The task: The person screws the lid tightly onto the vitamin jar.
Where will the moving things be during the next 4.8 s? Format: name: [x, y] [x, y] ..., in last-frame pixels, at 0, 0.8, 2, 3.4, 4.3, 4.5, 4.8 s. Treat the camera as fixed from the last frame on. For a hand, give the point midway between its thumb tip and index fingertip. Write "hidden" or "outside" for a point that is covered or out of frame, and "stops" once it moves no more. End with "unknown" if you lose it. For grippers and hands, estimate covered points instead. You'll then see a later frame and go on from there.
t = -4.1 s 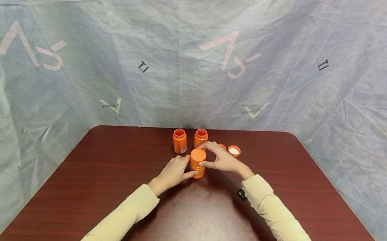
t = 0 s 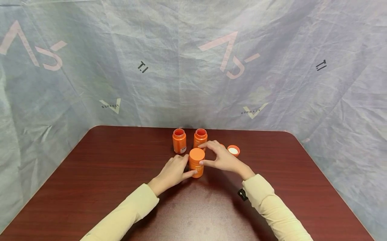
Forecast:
orange vitamin jar: [197, 167] [185, 165] [162, 154] [156, 145] stops
orange jar lid: [197, 155] [185, 153] [160, 143] [153, 134] stops
left hand: [194, 167] [183, 164] [159, 154] [152, 147] [153, 137] [154, 135] [158, 133]
right hand: [199, 156] [214, 147] [221, 146] [220, 149] [222, 148] stops

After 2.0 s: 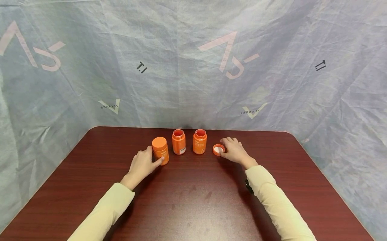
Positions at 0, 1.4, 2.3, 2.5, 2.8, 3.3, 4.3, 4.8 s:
orange vitamin jar: [161, 155] [155, 146] stops
orange jar lid: [159, 143] [152, 135] stops
left hand: [158, 155] [152, 148] [152, 137] [154, 135] [157, 133] [165, 132] [179, 137] [178, 136]

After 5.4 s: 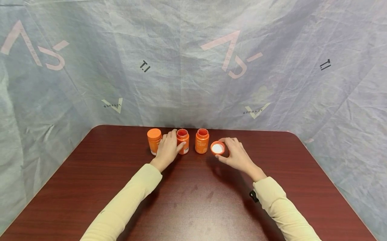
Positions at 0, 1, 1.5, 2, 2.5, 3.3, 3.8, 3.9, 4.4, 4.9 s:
orange vitamin jar: [183, 143] [185, 147] [186, 150] [188, 153] [192, 155] [197, 159] stops
left hand: [182, 136] [184, 142] [185, 145] [187, 148] [192, 152] [197, 157] [198, 158] [198, 158] [197, 160] [197, 162]

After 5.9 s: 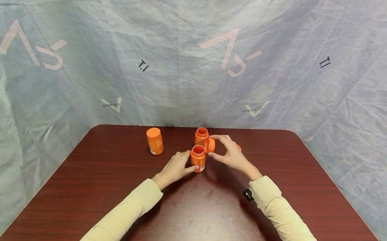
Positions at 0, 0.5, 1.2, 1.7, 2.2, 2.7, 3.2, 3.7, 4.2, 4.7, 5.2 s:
orange jar lid with white liner: [210, 145] [207, 145] [203, 146] [201, 147] stops
right hand: [210, 146] [209, 146] [205, 148] [201, 150] [201, 151] stops

